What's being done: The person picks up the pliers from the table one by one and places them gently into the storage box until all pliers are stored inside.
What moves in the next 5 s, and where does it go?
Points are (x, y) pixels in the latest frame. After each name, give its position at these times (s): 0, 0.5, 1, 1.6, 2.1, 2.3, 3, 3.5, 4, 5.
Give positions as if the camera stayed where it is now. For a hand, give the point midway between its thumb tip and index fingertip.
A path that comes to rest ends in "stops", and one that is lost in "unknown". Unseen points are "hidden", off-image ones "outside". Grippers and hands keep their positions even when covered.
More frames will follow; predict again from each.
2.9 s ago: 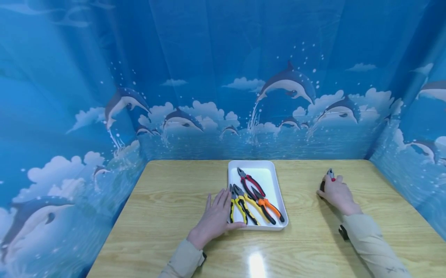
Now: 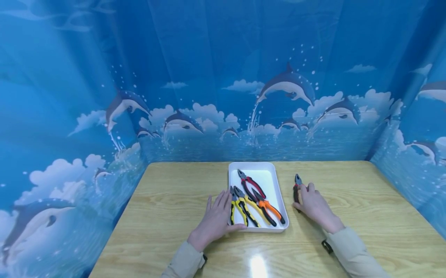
red and black pliers: (298, 185) (299, 187) (299, 187) (301, 186) (298, 178) (296, 176) (276, 173) (264, 176) (261, 181) (263, 182)
right hand: (297, 197) (300, 202) (300, 201) (305, 196) (301, 190) (299, 188) (279, 182) (267, 181) (265, 191) (268, 190)

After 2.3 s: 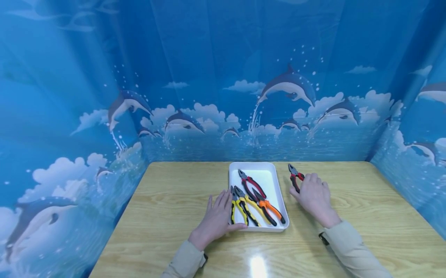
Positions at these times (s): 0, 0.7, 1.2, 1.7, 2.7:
red and black pliers: (296, 176) (277, 173) (265, 175) (262, 180) (264, 182)
right hand: (299, 188) (280, 182) (268, 181) (266, 191) (268, 190)

